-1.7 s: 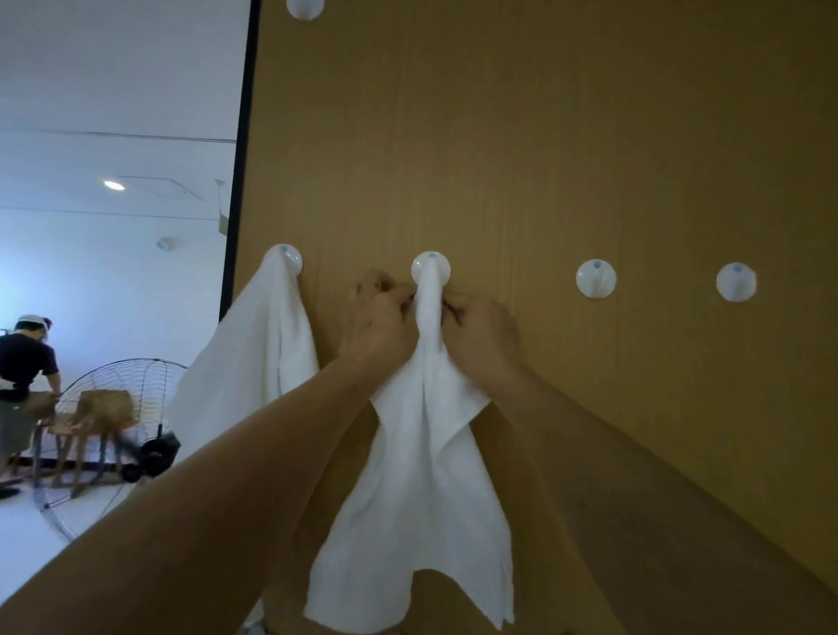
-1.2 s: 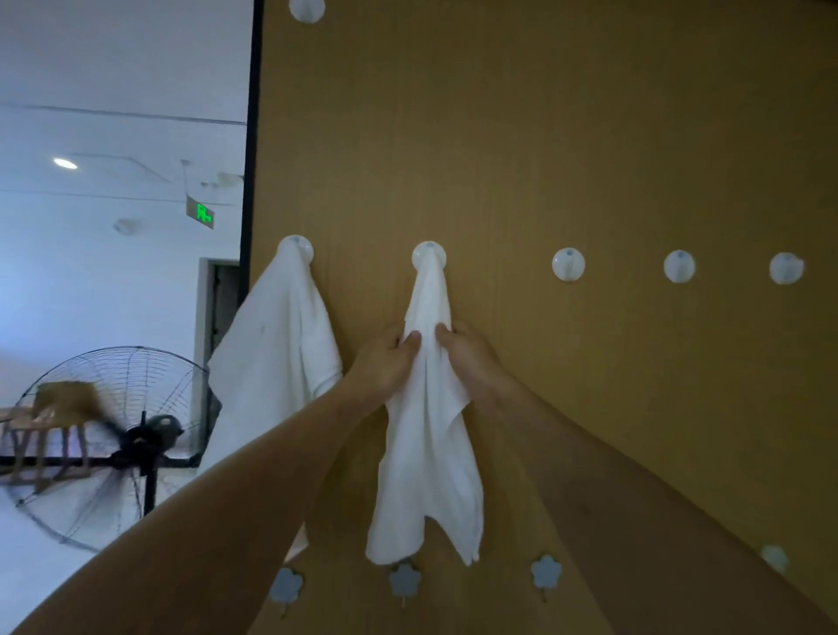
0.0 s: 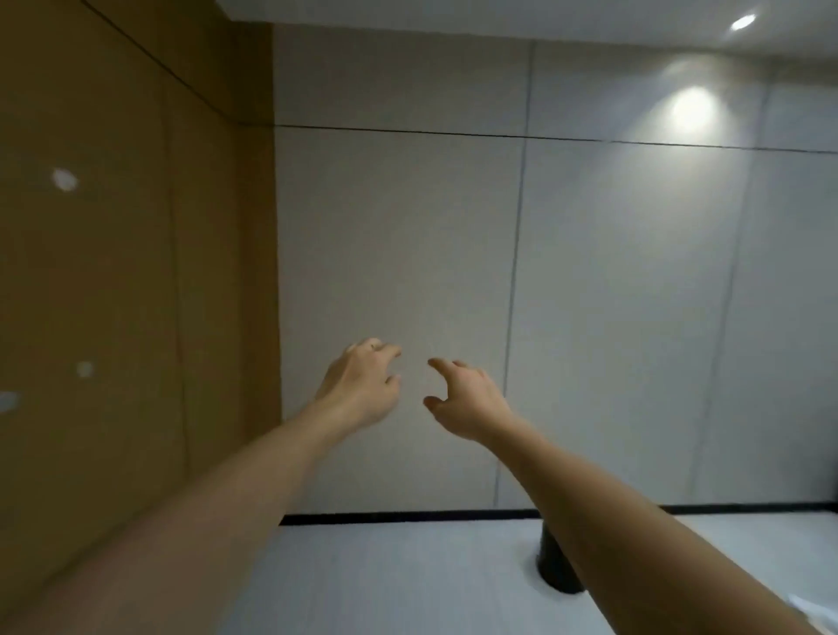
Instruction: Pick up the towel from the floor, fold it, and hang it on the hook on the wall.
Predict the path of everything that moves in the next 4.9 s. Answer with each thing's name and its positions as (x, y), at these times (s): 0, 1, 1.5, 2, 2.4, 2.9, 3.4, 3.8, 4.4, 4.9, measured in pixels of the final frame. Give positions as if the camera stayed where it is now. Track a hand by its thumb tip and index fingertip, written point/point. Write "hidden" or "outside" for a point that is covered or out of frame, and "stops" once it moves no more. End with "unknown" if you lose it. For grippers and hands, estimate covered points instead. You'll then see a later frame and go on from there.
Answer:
white towel: hidden outside outside outside outside outside (812, 622) outside outside outside
left hand: (397, 368)/(397, 343) outside outside (829, 542)/(820, 541) (803, 586)/(796, 586) outside (801, 612)/(802, 612) outside outside outside
right hand: (425, 395)/(432, 354) outside outside outside outside outside outside outside outside outside

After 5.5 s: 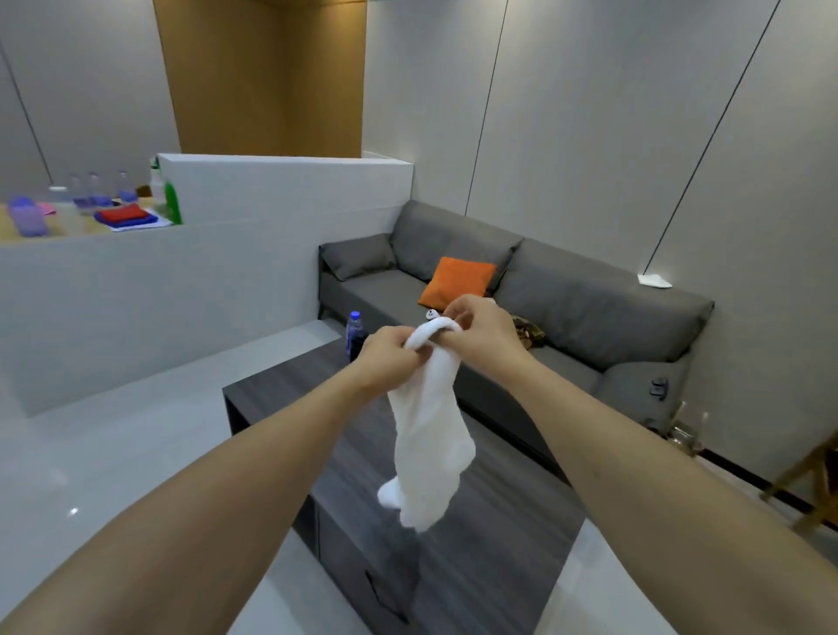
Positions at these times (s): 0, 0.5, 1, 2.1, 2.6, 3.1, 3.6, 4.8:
white towel: (428, 432) (399, 401) (415, 341) (330, 253) (405, 372) (487, 493) (474, 480) (425, 493)
left hand: (424, 348)/(437, 350) (412, 285)/(413, 295) (401, 233)/(389, 239) (276, 194)/(277, 198) (372, 394)/(376, 395) (474, 545)/(466, 547) (414, 479)/(412, 487) (434, 566)/(434, 561)
right hand: (430, 335)/(441, 321) (426, 308)/(426, 293) (436, 296)/(430, 294) (388, 218)/(393, 216) (466, 361)/(461, 367) (558, 477)/(557, 478) (499, 429)/(501, 431) (491, 516)/(481, 520)

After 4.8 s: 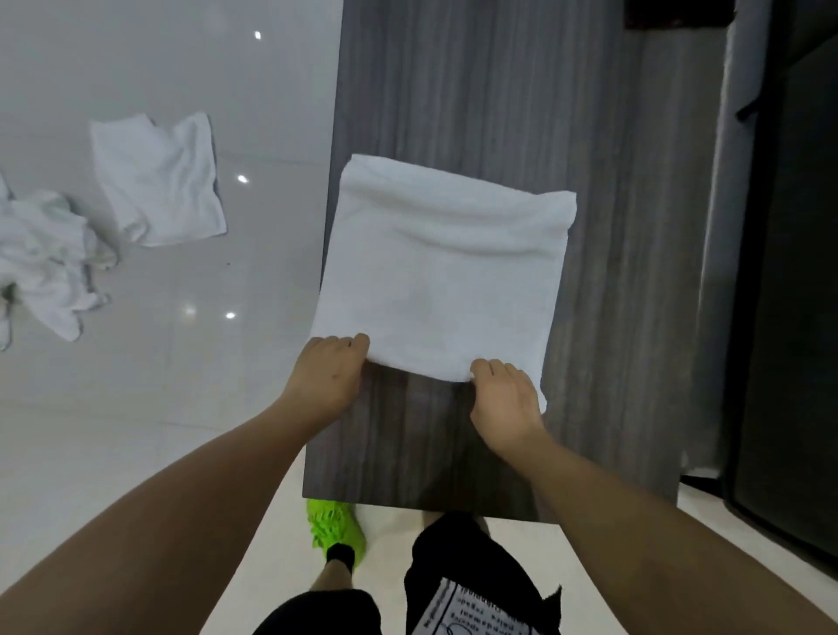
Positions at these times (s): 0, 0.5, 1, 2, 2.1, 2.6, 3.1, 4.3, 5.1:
white towel: (445, 278) (208, 306) hidden hidden hidden hidden hidden hidden hidden
left hand: (347, 365)/(355, 360) outside unknown
right hand: (496, 402)/(480, 388) (405, 137)/(402, 125) unknown

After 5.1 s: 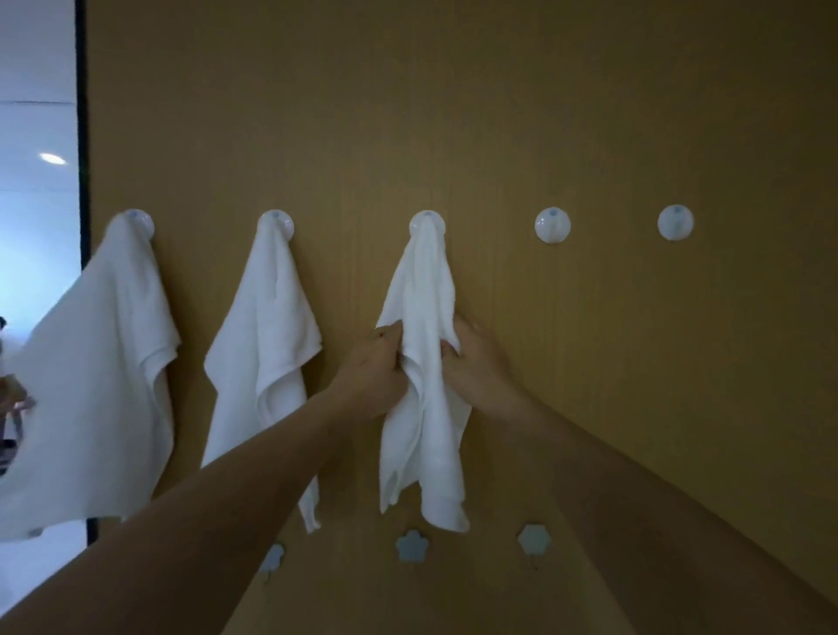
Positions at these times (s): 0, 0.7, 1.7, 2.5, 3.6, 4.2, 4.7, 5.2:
white towel: (423, 373) (320, 353) hidden hidden hidden hidden hidden hidden
left hand: (396, 358)/(412, 340) (447, 509)/(478, 433) unknown
right hand: (439, 334)/(433, 319) (582, 620)/(629, 496) unknown

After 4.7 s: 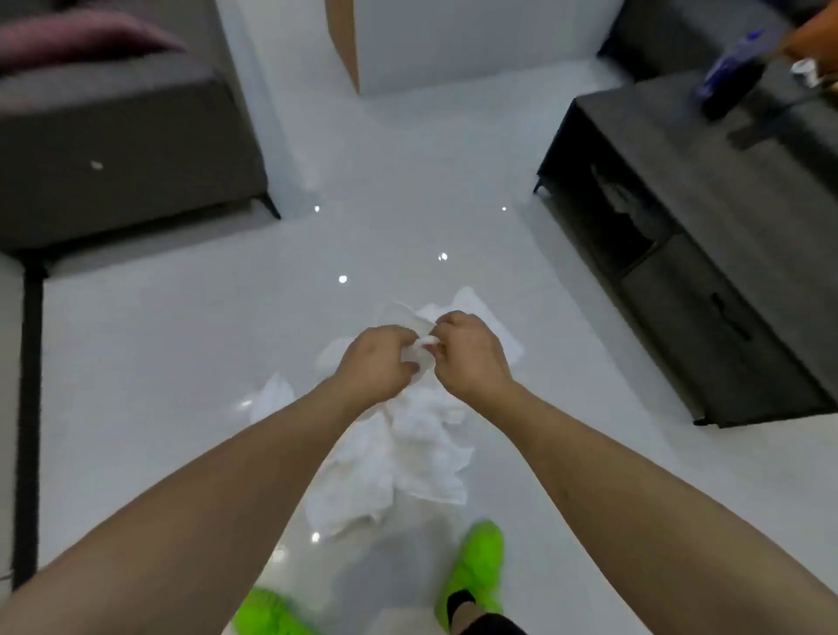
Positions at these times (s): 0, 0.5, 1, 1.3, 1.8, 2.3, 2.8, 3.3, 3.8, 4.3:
white towel: (409, 380) (801, 228) outside outside outside outside outside outside outside outside
left hand: (415, 362)/(414, 356) outside outside outside outside outside outside outside outside outside
right hand: (433, 341)/(431, 342) outside outside outside outside outside outside outside outside outside

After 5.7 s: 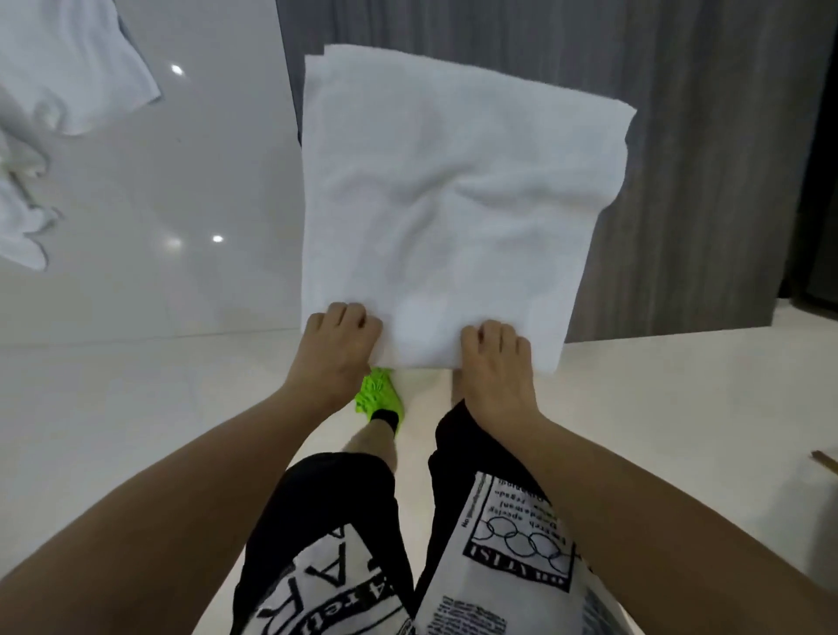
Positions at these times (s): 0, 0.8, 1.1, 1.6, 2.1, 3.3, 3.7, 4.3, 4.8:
white towel: (452, 209) (453, 453) hidden hidden hidden hidden outside outside outside

